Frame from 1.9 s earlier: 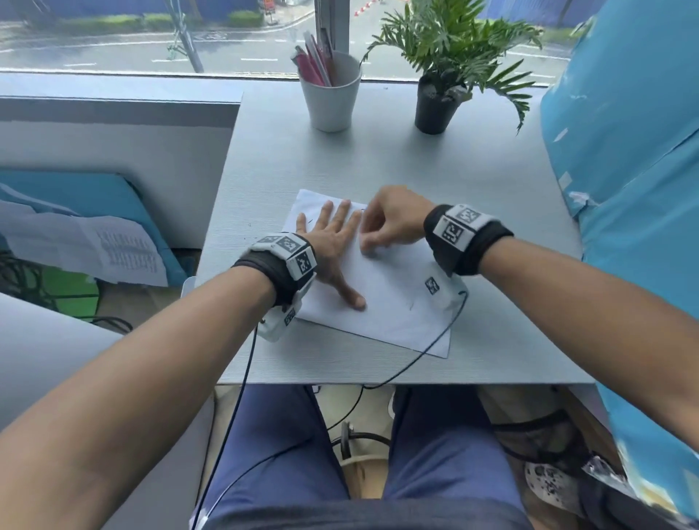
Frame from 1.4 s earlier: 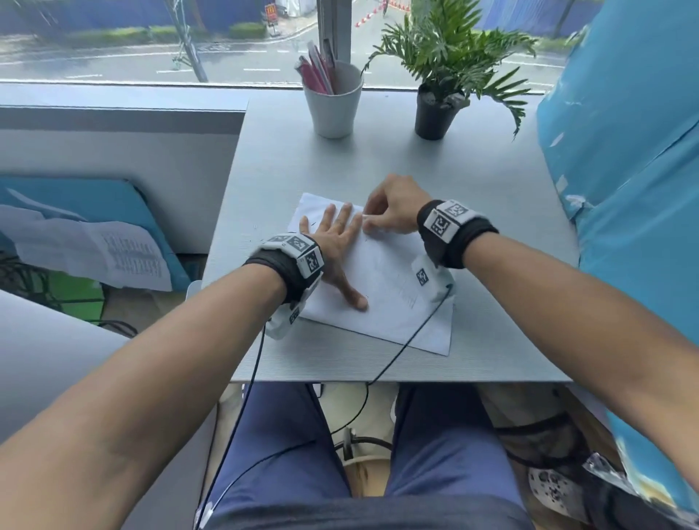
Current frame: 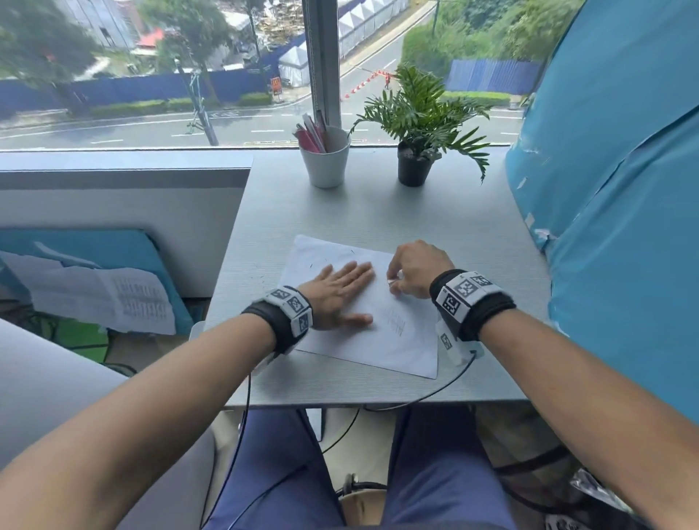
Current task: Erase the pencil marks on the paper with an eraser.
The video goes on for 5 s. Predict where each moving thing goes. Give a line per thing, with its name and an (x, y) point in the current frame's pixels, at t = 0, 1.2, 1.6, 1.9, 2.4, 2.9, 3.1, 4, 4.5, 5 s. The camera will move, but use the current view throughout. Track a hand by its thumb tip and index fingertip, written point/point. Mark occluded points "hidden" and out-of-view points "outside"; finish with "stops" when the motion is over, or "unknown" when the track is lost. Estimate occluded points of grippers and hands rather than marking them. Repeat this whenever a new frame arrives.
small white eraser: (391, 283) (353, 278) (360, 264) (354, 258) (385, 257) hidden hidden hidden hidden hidden
left hand: (373, 317)/(371, 268) (373, 317)/(350, 249) (372, 319)/(350, 249) (372, 320)/(348, 249) (372, 316)/(348, 249) (333, 286)/(315, 249) (387, 362)/(395, 314) (315, 297)/(279, 258) (326, 306)/(289, 261) (346, 315)/(342, 267)
right hand: (392, 286)/(389, 278) (354, 277)/(360, 276) (359, 268)/(365, 268) (352, 262)/(357, 261) (383, 266)/(385, 264) (395, 276)/(397, 268) (393, 278)/(395, 267) (398, 276)/(393, 269) (398, 279)/(394, 270) (408, 291)/(413, 286)

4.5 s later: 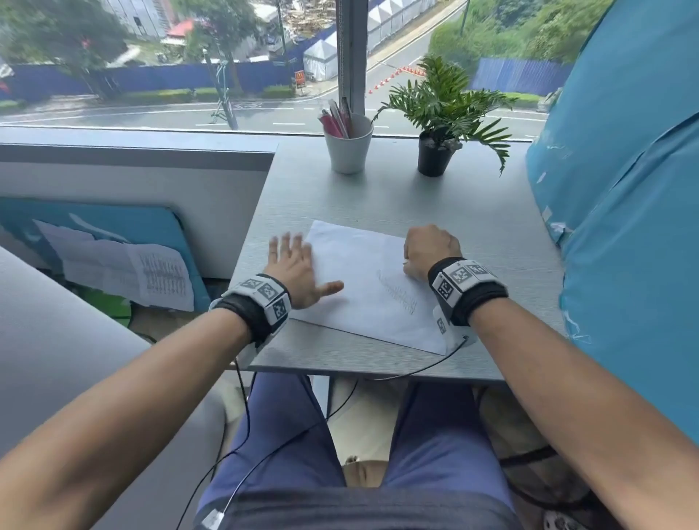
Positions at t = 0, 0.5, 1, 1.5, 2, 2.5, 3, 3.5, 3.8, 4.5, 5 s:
white sheet of paper: (366, 285) (373, 269) (363, 271) stops
small white eraser: hidden hidden (385, 270) (373, 269) (373, 264) (369, 270) (364, 276) (370, 266) (360, 283) (362, 270) (364, 266)
left hand: (341, 282)/(308, 239) (360, 292)/(358, 248) (363, 325)/(371, 254) (358, 325)/(369, 251) (359, 327)/(369, 251) (360, 326)/(369, 251) (358, 328)/(368, 252) (359, 326)/(369, 250) (358, 328)/(368, 252) stops
right hand: (412, 261)/(408, 253) (420, 273)/(426, 268) (382, 278)/(384, 276) (373, 272)/(378, 273) (374, 267)/(381, 273) (371, 273)/(378, 277) (365, 281)/(374, 286) (372, 271)/(380, 275) (365, 287)/(376, 292) (365, 274)/(374, 278) (365, 270)/(373, 274)

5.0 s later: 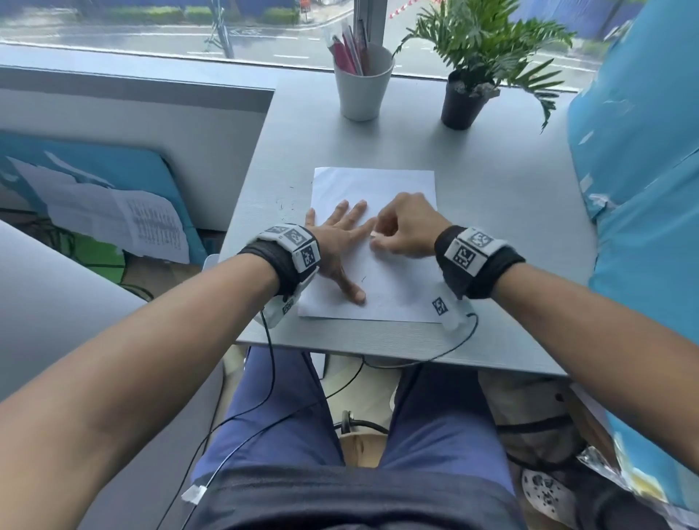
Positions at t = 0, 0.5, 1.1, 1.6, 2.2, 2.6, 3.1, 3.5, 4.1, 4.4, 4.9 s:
small white eraser: (375, 235) (364, 246) (354, 258) (385, 232) (364, 228) (360, 231) (340, 263) (341, 265) (364, 243) (364, 243) (370, 244)
left hand: (363, 306)/(374, 216) (361, 309)/(376, 215) (360, 311)/(375, 216) (356, 310)/(365, 218) (348, 315)/(356, 222) (348, 316)/(353, 222) (351, 319)/(356, 222) (351, 319)/(357, 222) (353, 319)/(363, 227) stops
right hand: (376, 240)/(385, 245) (369, 250)/(381, 255) (359, 265)/(376, 271) (381, 238)/(387, 241) (367, 233)/(372, 239) (361, 235)/(367, 241) (343, 274)/(355, 280) (348, 266)/(361, 272) (364, 249)/(372, 256) stops

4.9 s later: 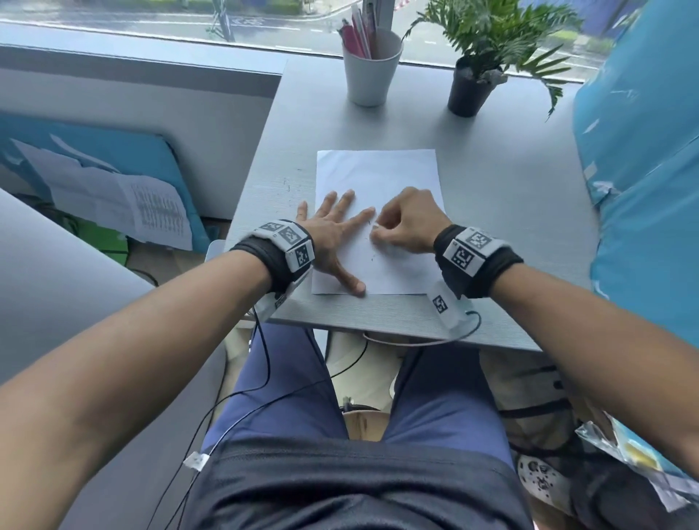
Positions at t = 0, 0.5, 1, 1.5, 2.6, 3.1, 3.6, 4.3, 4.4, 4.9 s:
white sheet of paper: (379, 220) (379, 216) (368, 216) stops
small white eraser: (376, 226) (403, 225) (398, 216) (395, 220) (380, 238) (417, 220) (424, 230) (400, 218) (396, 216) (361, 193)
left hand: (363, 297)/(371, 207) (368, 279)/(360, 206) (369, 258)/(365, 209) (366, 273)/(360, 194) (378, 287)/(385, 213) (381, 287)/(385, 212) (408, 333)/(421, 276) (362, 262)/(347, 188) stops
right hand: (373, 234)/(381, 238) (399, 232)/(405, 234) (399, 227)/(396, 226) (397, 224)/(397, 224) (379, 243)/(387, 249) (411, 226)/(416, 228) (419, 235)/(421, 233) (419, 231)/(418, 231) (396, 220)/(396, 221) (358, 196)/(365, 200)

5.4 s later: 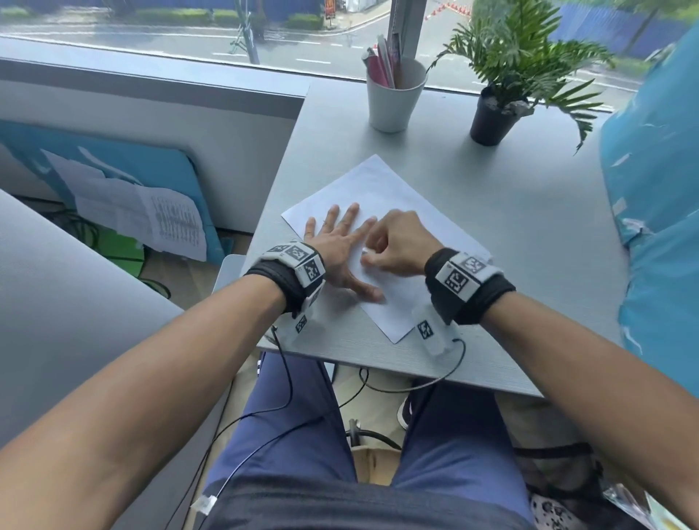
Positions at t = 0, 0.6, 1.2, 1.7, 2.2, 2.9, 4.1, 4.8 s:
small white eraser: (366, 254) (447, 251) (445, 254) (404, 284) (395, 303) (420, 274) (424, 285) (436, 269)
left hand: (383, 300)/(374, 215) (381, 296)/(373, 218) (398, 334)/(420, 251) (400, 347)/(420, 248) (401, 349)/(422, 249) stops
right hand: (370, 256)/(380, 258) (443, 257)/(447, 256) (443, 261)/(442, 259) (403, 288)/(404, 289) (397, 307)/(398, 309) (418, 282)/(417, 280) (423, 289)/(421, 290) (436, 275)/(434, 273)

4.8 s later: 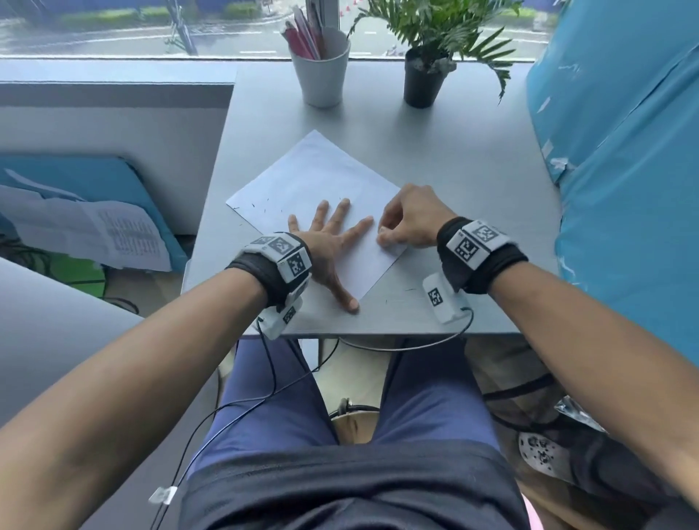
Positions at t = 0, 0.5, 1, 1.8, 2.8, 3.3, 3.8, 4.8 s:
small white eraser: (382, 232) (365, 263) (387, 231) (386, 219) (385, 225) (400, 209) (385, 225) (387, 235)
left hand: (355, 315)/(369, 217) (371, 297)/(388, 203) (369, 298)/(385, 204) (369, 297)/(385, 204) (367, 298)/(386, 203) (366, 298)/(387, 201) (367, 300)/(389, 202) (370, 299)/(396, 199)
right hand: (383, 237)/(381, 235) (369, 266)/(371, 266) (387, 238)/(386, 238) (383, 223)/(386, 220) (385, 227)/(388, 226) (397, 213)/(403, 208) (386, 229)/(391, 228) (390, 240)/(390, 237)

